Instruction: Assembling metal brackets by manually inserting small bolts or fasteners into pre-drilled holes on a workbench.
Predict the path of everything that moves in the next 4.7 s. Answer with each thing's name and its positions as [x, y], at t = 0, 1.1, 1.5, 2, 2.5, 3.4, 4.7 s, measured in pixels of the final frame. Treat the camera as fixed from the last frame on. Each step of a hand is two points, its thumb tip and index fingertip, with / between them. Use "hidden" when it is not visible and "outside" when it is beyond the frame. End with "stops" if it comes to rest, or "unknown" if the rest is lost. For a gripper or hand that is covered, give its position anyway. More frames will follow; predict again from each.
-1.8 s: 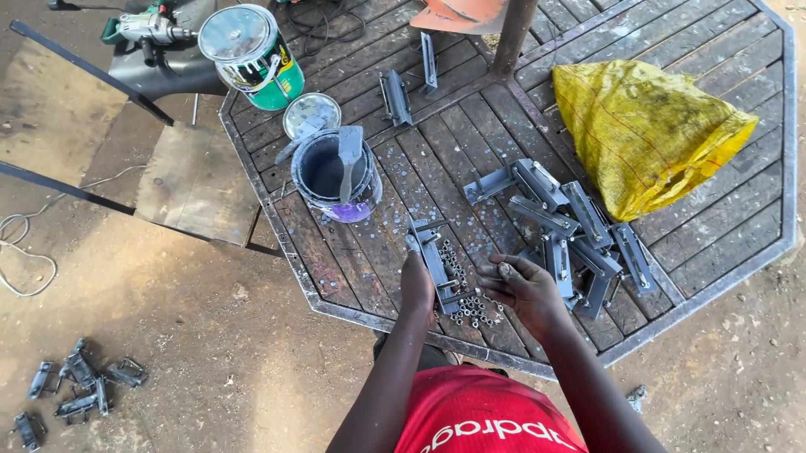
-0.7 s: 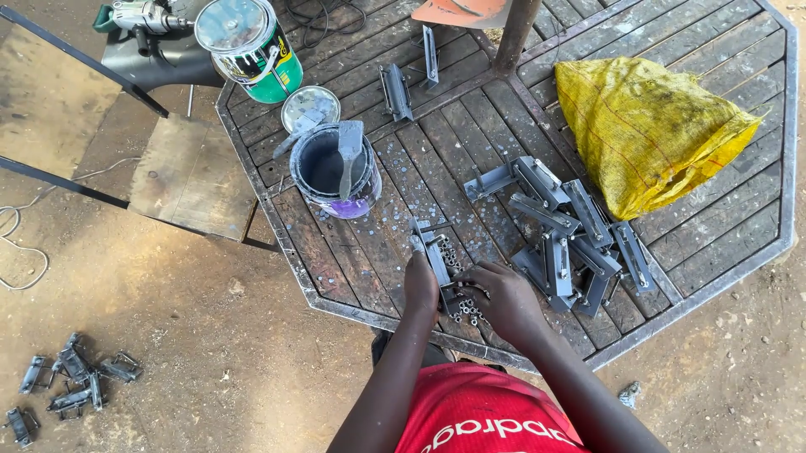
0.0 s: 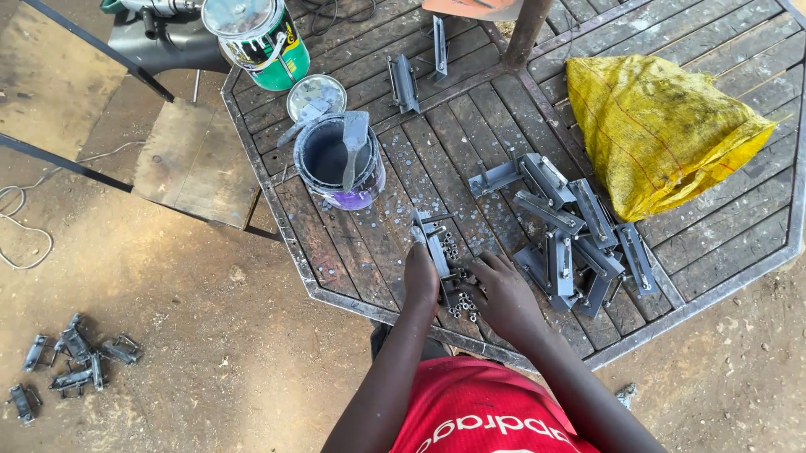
right hand: [463, 287]/[462, 263] [471, 288]/[472, 277] [469, 286]/[474, 280] [473, 291]/[469, 273] [470, 290]/[470, 280] stops

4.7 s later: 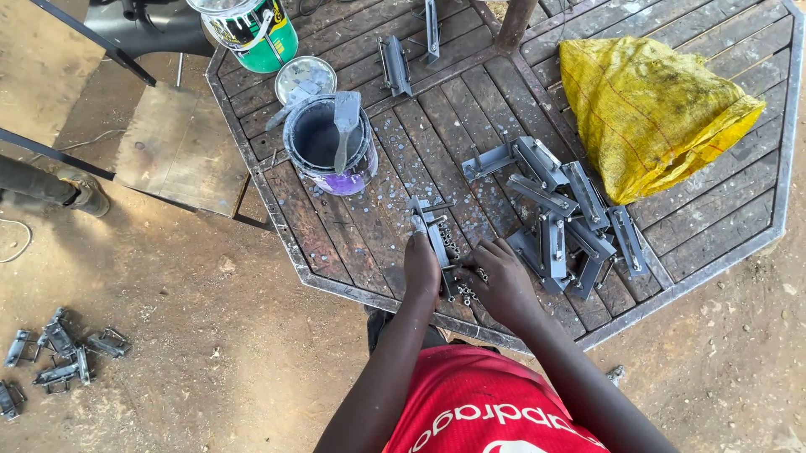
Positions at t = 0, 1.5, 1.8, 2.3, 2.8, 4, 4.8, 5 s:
gray metal bracket with bolts: [436, 244] [434, 248] [432, 247] [428, 248] [427, 248] [402, 250] [396, 255] [395, 256]
left hand: [414, 236]/[426, 238] [409, 239]/[426, 244] [408, 237]/[428, 242] [405, 235]/[419, 238] [407, 238]/[419, 241] [380, 243]/[393, 242] [375, 247]/[388, 242] [376, 250]/[384, 246]
right hand: [456, 273]/[466, 267] [459, 271]/[459, 256] [461, 279]/[461, 266] [453, 280]/[456, 268] [449, 284]/[451, 273] [427, 288]/[433, 278] [484, 295]/[474, 275] [473, 290]/[469, 280]

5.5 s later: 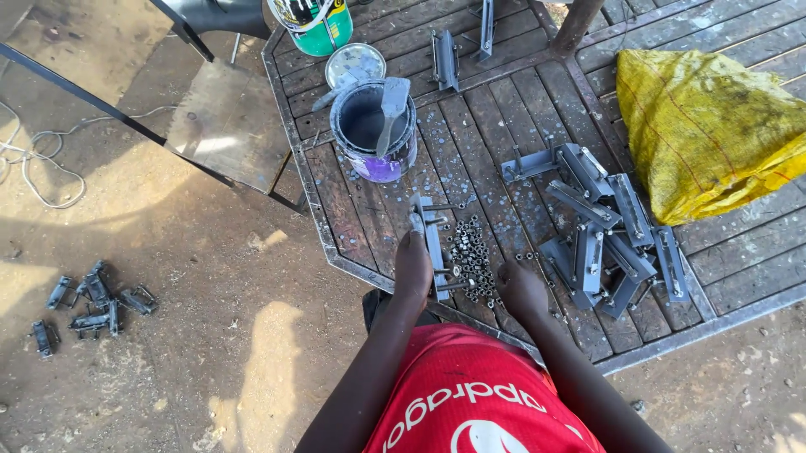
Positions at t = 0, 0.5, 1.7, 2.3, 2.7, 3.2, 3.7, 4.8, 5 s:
gray metal bracket with bolts: [432, 245] [445, 249] [452, 255] [449, 257] [450, 258] [450, 253] [450, 250] [451, 259] [453, 261]
left hand: [420, 230]/[421, 228] [436, 236]/[439, 235] [447, 240]/[457, 250] [446, 243]/[451, 245] [445, 246]/[453, 254] [445, 235]/[442, 232] [450, 232]/[446, 234] [436, 244]/[436, 241] [441, 245]/[441, 240]
right hand: [499, 282]/[501, 277] [467, 242]/[467, 225] [476, 240]/[483, 237] [476, 246]/[481, 245] [490, 235]/[490, 230] [508, 238]/[511, 237] [500, 283]/[502, 269] [491, 236]/[489, 228] [496, 228]/[491, 232]

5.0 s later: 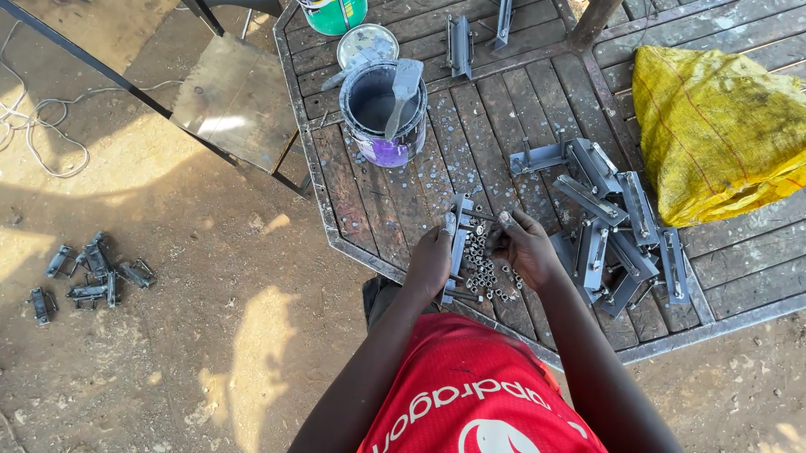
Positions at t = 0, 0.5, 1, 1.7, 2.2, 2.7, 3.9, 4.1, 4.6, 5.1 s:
gray metal bracket with bolts: [456, 248] [454, 248] [457, 247] [456, 251] [461, 248] [459, 246] [471, 252] [479, 250] [517, 229] [539, 184]
small steel nut: [497, 220] [492, 219] [499, 222] [501, 223] [503, 222] [501, 218] [517, 218] [532, 217] hidden hidden
left hand: [445, 231]/[445, 227] [440, 232]/[446, 229] [446, 232]/[453, 230] [444, 233]/[449, 232] [452, 227]/[451, 223] [447, 230]/[451, 226] [471, 224]/[470, 227] [481, 215]/[478, 218] [530, 194]/[521, 205] [514, 65]/[491, 61]
right hand: [501, 217]/[496, 221] [498, 220]/[498, 209] [500, 224]/[497, 219] [503, 225]/[502, 216] [511, 217]/[501, 225] [504, 218]/[502, 212] [522, 209]/[518, 210] [538, 207]/[521, 231] [572, 191]/[563, 202] [582, 112]/[575, 124]

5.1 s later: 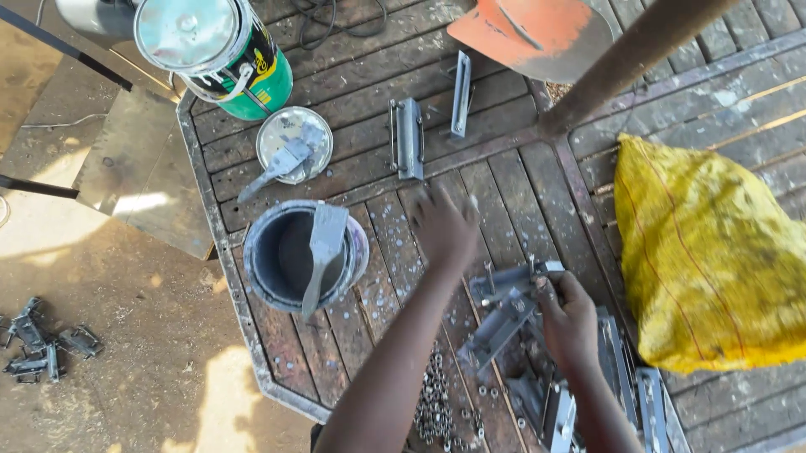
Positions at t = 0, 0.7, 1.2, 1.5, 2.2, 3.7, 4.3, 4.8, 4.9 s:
gray metal bracket with bolts: [407, 138] [424, 213] [373, 390] [373, 373] [385, 379] [370, 424] [373, 424] [373, 434] [375, 427]
left hand: [465, 200]/[438, 186] [404, 194]/[432, 197] [350, 380]/[377, 375] [340, 371]/[361, 369] [350, 370]/[377, 374] [345, 418]/[354, 398] [347, 422]/[358, 402] [344, 430]/[351, 405] [351, 422]/[357, 401]
right hand: [546, 278]/[538, 285] [490, 331]/[487, 339] [435, 392]/[430, 369] [435, 383]/[419, 362] [444, 418]/[438, 404] [423, 449]/outside outside outside/[430, 444] outside/[442, 444]

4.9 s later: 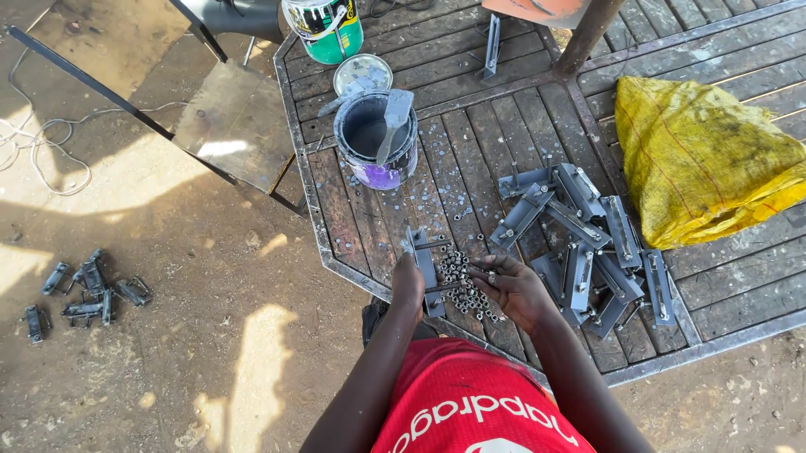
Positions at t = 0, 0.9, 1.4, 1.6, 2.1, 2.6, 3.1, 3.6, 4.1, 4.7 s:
gray metal bracket with bolts: [426, 272] [445, 282] [446, 282] [447, 282] [450, 283] [448, 282] [432, 280] [435, 280] [445, 276] [446, 275]
left hand: [409, 256]/[410, 258] [434, 267]/[442, 273] [435, 270]/[443, 274] [432, 259]/[438, 261] [438, 260]/[445, 264] [434, 263]/[440, 265] [419, 260]/[426, 265] [427, 265]/[430, 272] [441, 262]/[445, 271] [444, 261]/[446, 269]
right hand: [488, 277]/[485, 260] [487, 261]/[491, 256] [484, 264]/[485, 255] [490, 258]/[485, 261] [485, 260]/[484, 251] [489, 257]/[480, 277] [486, 323]/[487, 304] [491, 284]/[493, 277] [466, 257]/[471, 244] [472, 253]/[473, 239]

